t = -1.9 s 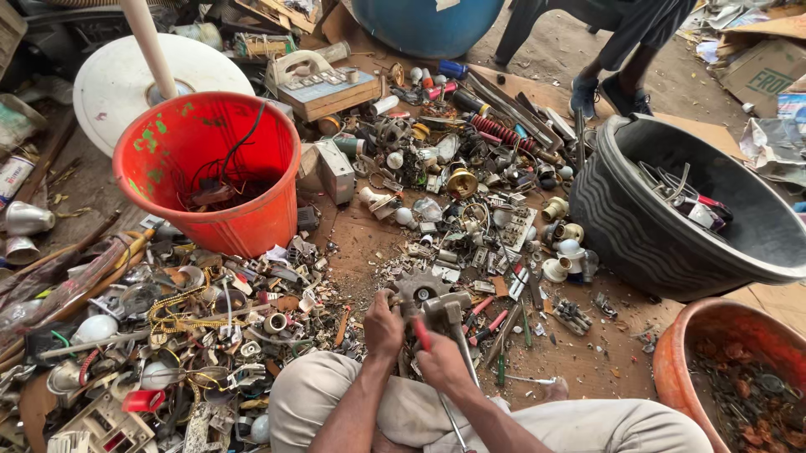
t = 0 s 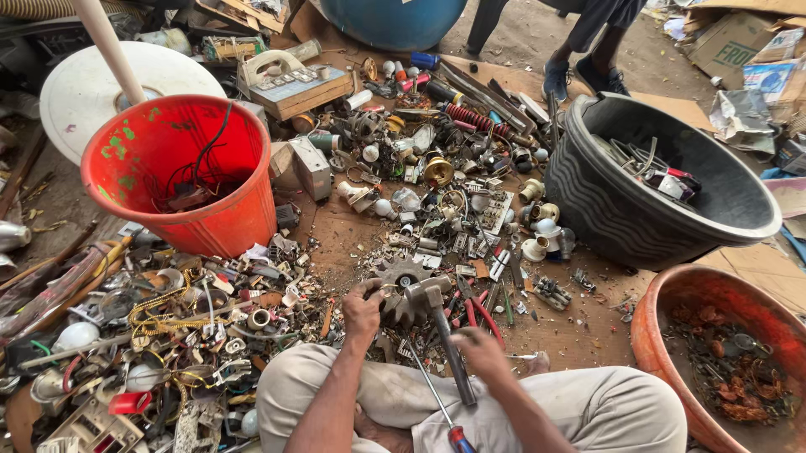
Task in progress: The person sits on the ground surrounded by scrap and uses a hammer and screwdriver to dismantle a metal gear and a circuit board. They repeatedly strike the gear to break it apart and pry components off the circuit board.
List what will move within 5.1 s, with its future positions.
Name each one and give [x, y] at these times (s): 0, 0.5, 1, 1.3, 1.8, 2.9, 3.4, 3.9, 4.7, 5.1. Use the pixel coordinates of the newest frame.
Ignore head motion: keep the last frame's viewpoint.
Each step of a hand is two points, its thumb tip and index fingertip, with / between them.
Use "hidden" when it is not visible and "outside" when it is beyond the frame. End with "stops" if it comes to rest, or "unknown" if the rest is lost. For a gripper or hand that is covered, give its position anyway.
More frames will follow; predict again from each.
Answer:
metal hammer: [445, 333] [436, 329] [414, 303] [422, 300] [419, 300] [426, 286] [421, 296] [402, 315] [432, 303] [441, 291]
left hand: [383, 291]/[384, 282] [382, 300]/[378, 291] [385, 298]/[375, 277] [383, 296]/[370, 283] [377, 303]/[374, 294] [371, 308]/[373, 302] [370, 310]/[371, 305] [372, 307]/[370, 303] [373, 308]/[373, 306] [371, 305]/[370, 299]
right hand: [454, 335]/[459, 330] [427, 333]/[432, 342] [416, 325]/[424, 320] [419, 323]/[428, 317] [418, 326]/[425, 318] [427, 318]/[434, 309] [424, 324]/[432, 313] [410, 338]/[418, 329] [419, 328]/[427, 316] [432, 321]/[437, 308]

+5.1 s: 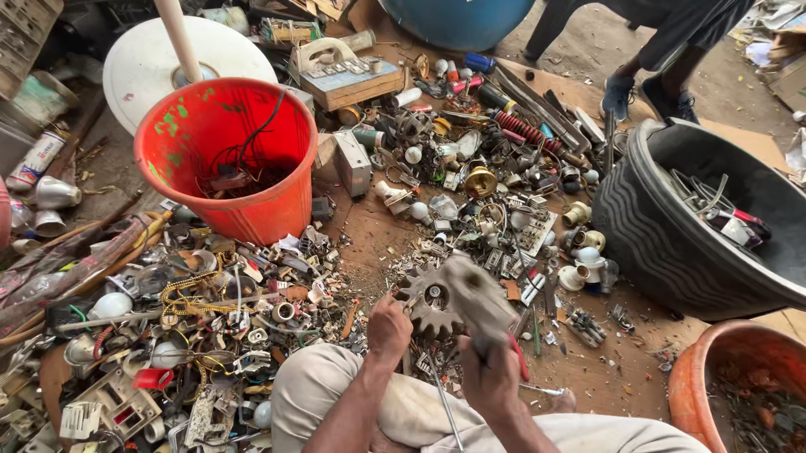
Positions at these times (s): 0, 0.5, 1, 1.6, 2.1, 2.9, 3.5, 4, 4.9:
metal hammer: [480, 312] [462, 347] [470, 371] [473, 377] [473, 377] [473, 377] [484, 362] [469, 365] [458, 350]
small metal electrical part: hidden [401, 309] [441, 327] [448, 345] [448, 343] [658, 370] hidden hidden hidden
left hand: [401, 311]/[401, 306] [404, 308]/[402, 305] [433, 325]/[437, 325] [445, 335]/[449, 343] [414, 310]/[422, 322] [400, 318]/[398, 324] [394, 305]/[396, 306] [374, 272]/[359, 290] [394, 275]/[390, 268]
right hand: [467, 343]/[473, 329] [456, 362]/[458, 372] [471, 340]/[475, 323] [462, 345]/[453, 335] [467, 346]/[459, 331] [665, 372]/[665, 358] [496, 422]/[489, 411] [479, 419]/[477, 406] [406, 208]/[412, 184]

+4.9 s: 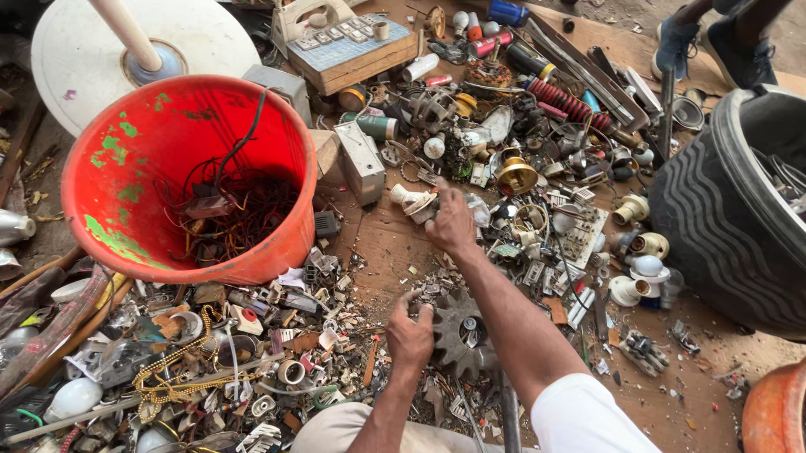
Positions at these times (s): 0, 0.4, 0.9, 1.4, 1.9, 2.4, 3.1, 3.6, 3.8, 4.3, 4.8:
metal hammer: [509, 403] [509, 403] [509, 403] [524, 428] [525, 434] [513, 395] [495, 395] [518, 411] [516, 413] [524, 414] [526, 419]
white lamp holder: [414, 203] [409, 219] [442, 206] stops
small white light bulb: hidden hidden [430, 292] [432, 339] [443, 344] [444, 344] [438, 343] [390, 320] [347, 314] [368, 307] [368, 307]
left hand: [424, 309]/[417, 297] [432, 310]/[421, 296] [439, 300]/[428, 284] [439, 357]/[434, 323] [451, 356]/[442, 333] [451, 355]/[447, 339] [445, 353]/[441, 341] [396, 331]/[389, 313] [354, 322]/[340, 313] [452, 346]/[454, 325] [453, 350]/[452, 309]
right hand: [433, 217]/[440, 186] [421, 232]/[423, 214] [452, 303]/[446, 297] [515, 423]/[508, 420] [504, 406]/[503, 417] [496, 399]/[503, 380] [481, 399]/[492, 379] [492, 392]/[498, 384] [492, 392]/[496, 386] [496, 391]/[499, 391] [494, 397]/[503, 374]

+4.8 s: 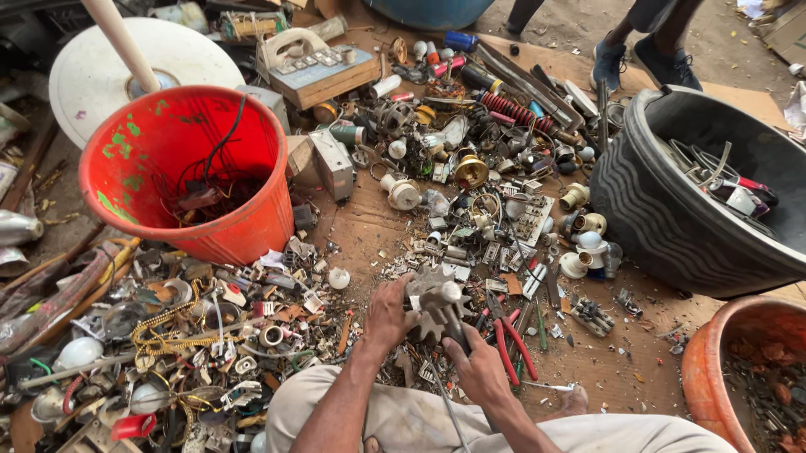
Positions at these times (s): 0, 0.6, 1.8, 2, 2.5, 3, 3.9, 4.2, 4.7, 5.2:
metal hammer: [452, 325] [460, 324] [464, 337] [463, 339] [462, 349] stops
small bulb base: [414, 302] [411, 305] hidden hidden [431, 353] [421, 346] [524, 339] [794, 403] hidden hidden
left hand: [415, 312]/[411, 275] [417, 308]/[411, 296] [366, 316]/[362, 305] [372, 309]/[367, 296] [430, 351]/[426, 349] [391, 328]/[383, 326] [356, 318]/[351, 315] [367, 309]/[360, 305] [369, 288]/[362, 282] [378, 284]/[369, 279]
right hand: [445, 339]/[455, 325] [453, 339]/[461, 328] [456, 342]/[462, 339] [454, 342]/[458, 343] [425, 365]/[426, 344] [422, 350]/[421, 332] [520, 355]/[528, 338] [797, 392]/[802, 402] [777, 391]/outside [438, 229]/[442, 219]

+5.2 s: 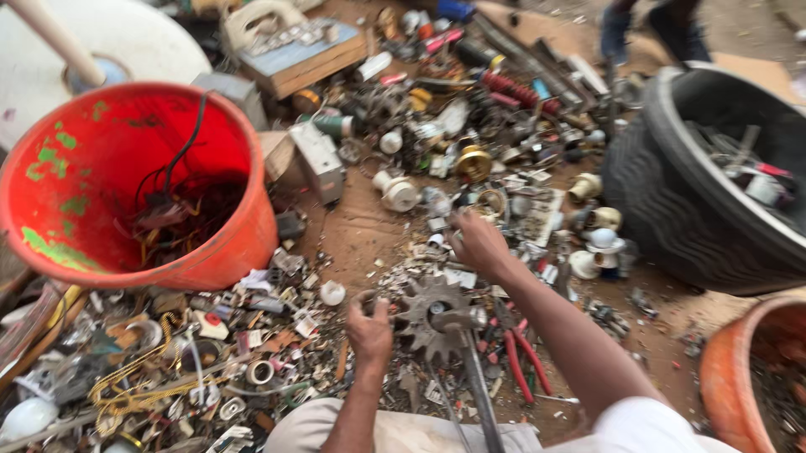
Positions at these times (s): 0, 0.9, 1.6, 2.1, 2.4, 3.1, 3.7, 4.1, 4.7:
small green screwdriver: hidden hidden hidden hidden hidden hidden hidden [539, 370] [513, 367]
cream rectangular switch circuit board: [542, 215] [542, 215] [542, 215] [542, 215] [542, 215] [540, 216] [461, 338] [407, 377] [417, 391]
white lamp holder: [397, 191] [501, 235] outside outside outside outside outside outside hidden
left hand: [381, 298]/[370, 292] [389, 297]/[380, 292] [384, 310]/[376, 301] [387, 309]/[375, 302] [395, 307]/[386, 300] [397, 302]/[389, 295] [405, 317]/[433, 294] [367, 319]/[405, 306] [395, 337]/[433, 316]
right hand: [447, 235]/[450, 222] [505, 239]/[517, 230] outside outside outside [546, 246]/[548, 252] [500, 360]/[489, 354] [554, 339]/[556, 339] [529, 381]/[509, 366]

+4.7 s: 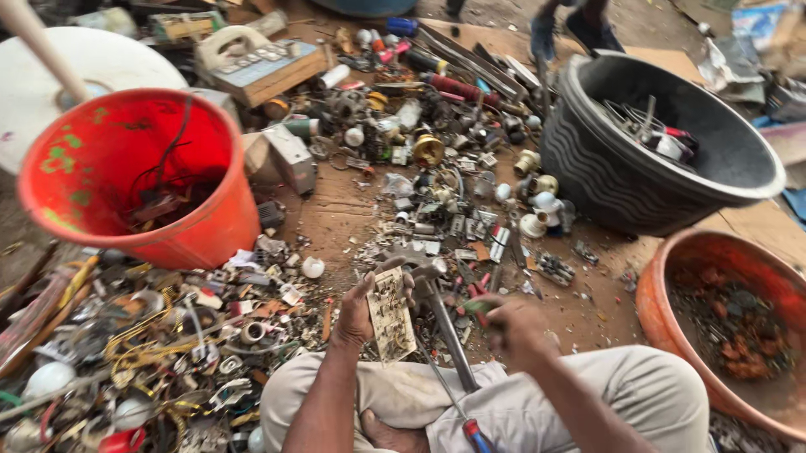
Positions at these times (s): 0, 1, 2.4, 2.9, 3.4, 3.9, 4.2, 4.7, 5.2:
small green screwdriver: [476, 306] [432, 313] [438, 314] [434, 314] [437, 319] [425, 312] [419, 304] [459, 306] [495, 307]
cream rectangular switch circuit board: [390, 315] [409, 309] [413, 317] [415, 314] [411, 317] [406, 322] [405, 321] [406, 324] [384, 295]
left hand: [369, 274]/[402, 261] [420, 295]/[436, 277] [427, 302]/[444, 288] [429, 307]/[449, 287] [417, 292]/[437, 283] [410, 296]/[424, 283] [409, 299]/[421, 289] [406, 295]/[418, 289] [361, 259]/[386, 246]
right hand: [490, 314]/[473, 305] [441, 316]/[428, 320] [443, 321]/[433, 310] [443, 326]/[439, 321] [440, 312]/[431, 322] [433, 321]/[430, 323] [439, 324]/[437, 312] [434, 315]/[434, 306] [498, 311]/[496, 299]

